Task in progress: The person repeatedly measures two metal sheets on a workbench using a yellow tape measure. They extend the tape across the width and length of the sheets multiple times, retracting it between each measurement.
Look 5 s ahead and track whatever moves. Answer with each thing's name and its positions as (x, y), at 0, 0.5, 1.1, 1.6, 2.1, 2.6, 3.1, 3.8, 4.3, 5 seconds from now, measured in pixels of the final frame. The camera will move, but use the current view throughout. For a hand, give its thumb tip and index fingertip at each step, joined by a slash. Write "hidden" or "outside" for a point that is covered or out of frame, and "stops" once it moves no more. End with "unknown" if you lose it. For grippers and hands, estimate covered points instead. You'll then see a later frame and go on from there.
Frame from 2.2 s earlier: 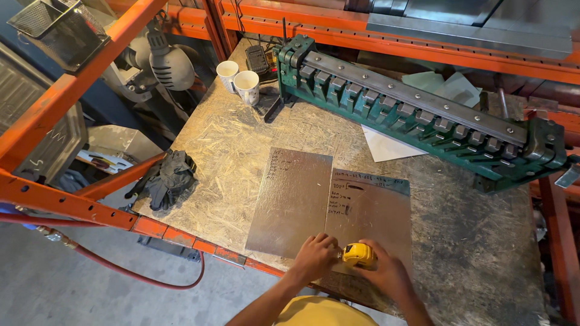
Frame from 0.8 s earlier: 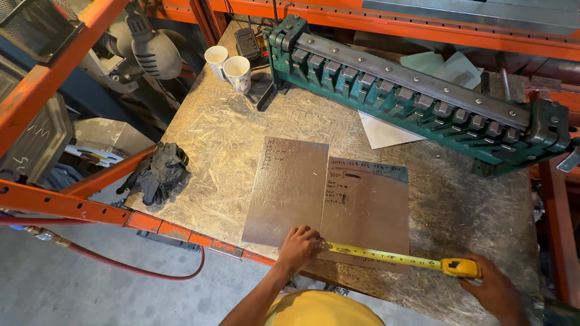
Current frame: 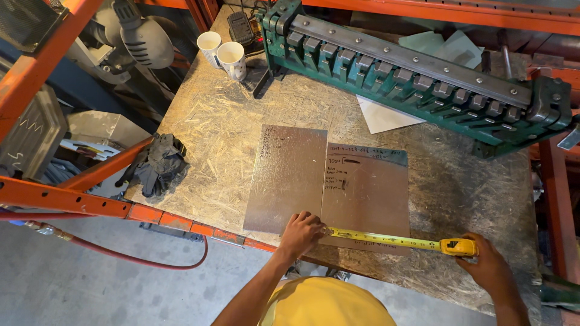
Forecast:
yellow tape measure: (458, 247) (385, 226) (354, 181) (351, 176) (351, 176) (351, 176) (351, 176) (352, 175) (350, 178) (351, 184)
left hand: (322, 235)/(325, 227) (345, 228)/(347, 220) (338, 195)/(337, 197) (302, 190)/(301, 178) (287, 190)/(284, 175) (287, 189)/(284, 174) (288, 189)/(284, 173) (287, 189)/(285, 174) (301, 190)/(301, 179) (344, 192)/(342, 182)
right hand: (457, 261)/(464, 235) (384, 240)/(389, 216) (357, 193)/(369, 175) (385, 200)/(390, 182) (386, 204)/(392, 190) (386, 203)/(392, 188) (387, 203)/(393, 188) (349, 181)/(359, 157) (359, 191)/(354, 155) (351, 195)/(354, 172)

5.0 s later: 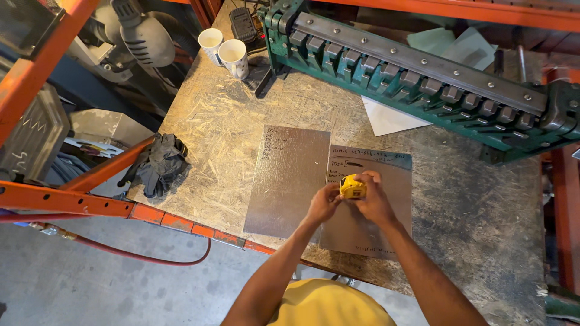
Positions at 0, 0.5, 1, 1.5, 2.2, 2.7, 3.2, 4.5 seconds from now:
yellow tape measure: (353, 187) (352, 189) (399, 193) (455, 207) (420, 198) (363, 196) (356, 197) (443, 212)
left hand: (345, 196)/(344, 186) (338, 198)/(337, 186) (326, 192)/(328, 185) (327, 188)/(329, 182) (338, 196)/(340, 189) (347, 202)/(347, 198) (339, 202)/(338, 199) (250, 188)/(250, 179)
right hand: (352, 200)/(355, 178) (355, 201)/(352, 177) (401, 206)/(400, 182) (455, 221)/(461, 195) (419, 212)/(424, 187) (364, 208)/(363, 181) (361, 213)/(355, 186) (448, 224)/(446, 199)

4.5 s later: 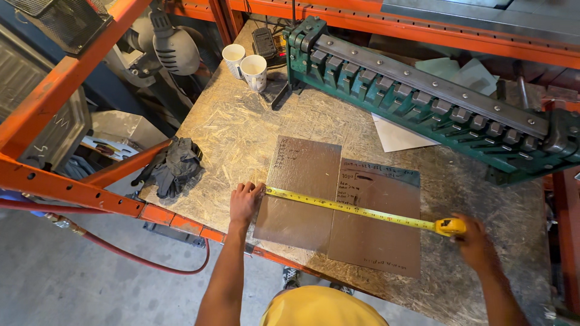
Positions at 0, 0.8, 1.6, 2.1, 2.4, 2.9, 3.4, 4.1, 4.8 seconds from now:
yellow tape measure: (450, 227) (454, 230) (356, 215) (338, 227) (328, 233) (402, 247) (441, 264) (376, 245) (355, 220)
left hand: (261, 195)/(262, 186) (259, 198)/(263, 184) (340, 217)/(342, 210) (316, 230)/(320, 223) (255, 238)/(267, 214) (245, 235)/(256, 214) (249, 226)/(256, 214) (317, 238)/(322, 230) (340, 227)/(340, 233)
right hand: (455, 240)/(453, 215) (460, 243)/(459, 220) (359, 231)/(361, 205) (336, 243)/(340, 215) (320, 247)/(327, 222) (404, 261)/(408, 235) (445, 279)/(448, 253) (378, 264)/(380, 236) (363, 231)/(370, 215)

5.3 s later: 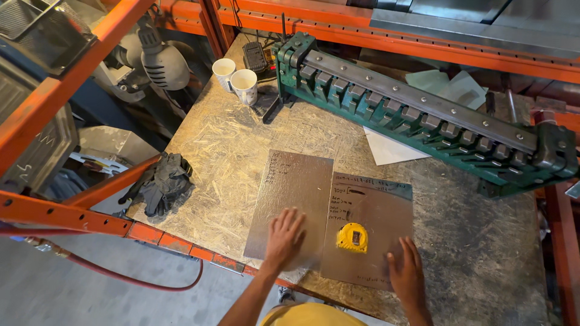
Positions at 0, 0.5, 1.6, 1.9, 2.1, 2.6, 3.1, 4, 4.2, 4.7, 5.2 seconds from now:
yellow tape measure: (353, 238) (353, 238) (353, 238) (353, 238) (353, 238) (353, 238) (354, 239) (357, 240) (364, 238) (385, 232) (449, 241)
left hand: (306, 231)/(305, 214) (299, 230)/(298, 211) (299, 231)/(298, 213) (301, 232)/(301, 215) (301, 233)/(302, 215) (302, 232)/(302, 213) (335, 250)/(334, 242) (332, 246)/(341, 234) (335, 242)/(339, 238) (336, 224)/(340, 222) (331, 219)/(333, 216)
right hand: (390, 254)/(401, 239) (389, 256)/(396, 241) (390, 256)/(396, 241) (393, 258)/(398, 243) (393, 258)/(398, 243) (393, 257)/(399, 242) (356, 257)/(362, 220) (363, 259)/(355, 225) (367, 255)/(363, 224) (394, 245)/(387, 222) (457, 257)/(451, 228)

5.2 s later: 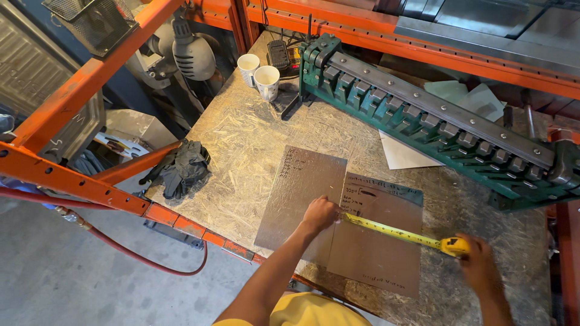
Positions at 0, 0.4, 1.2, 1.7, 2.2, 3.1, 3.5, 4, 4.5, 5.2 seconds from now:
yellow tape measure: (455, 246) (459, 250) (457, 251) (388, 229) (375, 227) (404, 219) (404, 218) (375, 207) (346, 204) (307, 230)
left hand: (340, 215)/(343, 213) (341, 216)/(341, 213) (340, 220)/(340, 214) (359, 228)/(369, 208) (353, 233)/(365, 215) (269, 191)/(276, 185) (270, 188)/(274, 186) (296, 194)/(304, 185) (327, 210)/(333, 201) (289, 234)/(296, 223)
right hand: (461, 262)/(458, 234) (463, 265)/(461, 239) (461, 266)/(459, 238) (391, 240)/(391, 217) (378, 245)/(379, 213) (407, 230)/(408, 208) (408, 230)/(410, 208) (377, 221)/(378, 199) (348, 217)/(346, 196) (310, 241)/(307, 218)

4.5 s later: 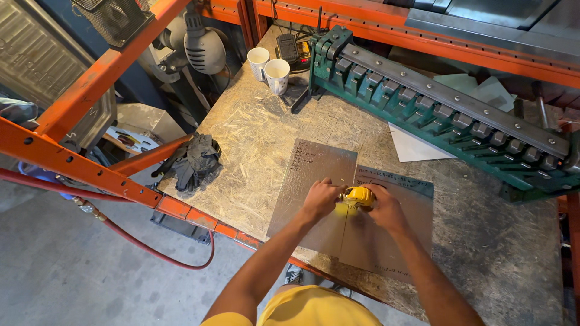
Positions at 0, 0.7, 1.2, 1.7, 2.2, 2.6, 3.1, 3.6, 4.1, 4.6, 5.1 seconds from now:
yellow tape measure: (359, 196) (320, 221) (337, 234) (412, 258) (411, 257) (383, 251) (343, 240) (356, 243) (447, 268) (499, 287) (496, 286)
left hand: (339, 201)/(346, 193) (303, 225)/(309, 214) (271, 223)/(277, 218) (268, 222)/(277, 217) (271, 222)/(277, 216) (288, 230)/(296, 219) (323, 244)/(333, 226) (339, 247)/(346, 228) (341, 248)/(350, 229) stops
right hand: (362, 207)/(361, 186) (324, 231)/(322, 208) (345, 243)/(334, 221) (428, 277)/(415, 245) (423, 275)/(414, 248) (388, 268)/(387, 236) (353, 256)/(346, 230) (374, 258)/(360, 233) (453, 282)/(450, 259) (503, 304)/(505, 281) (501, 303)/(505, 277)

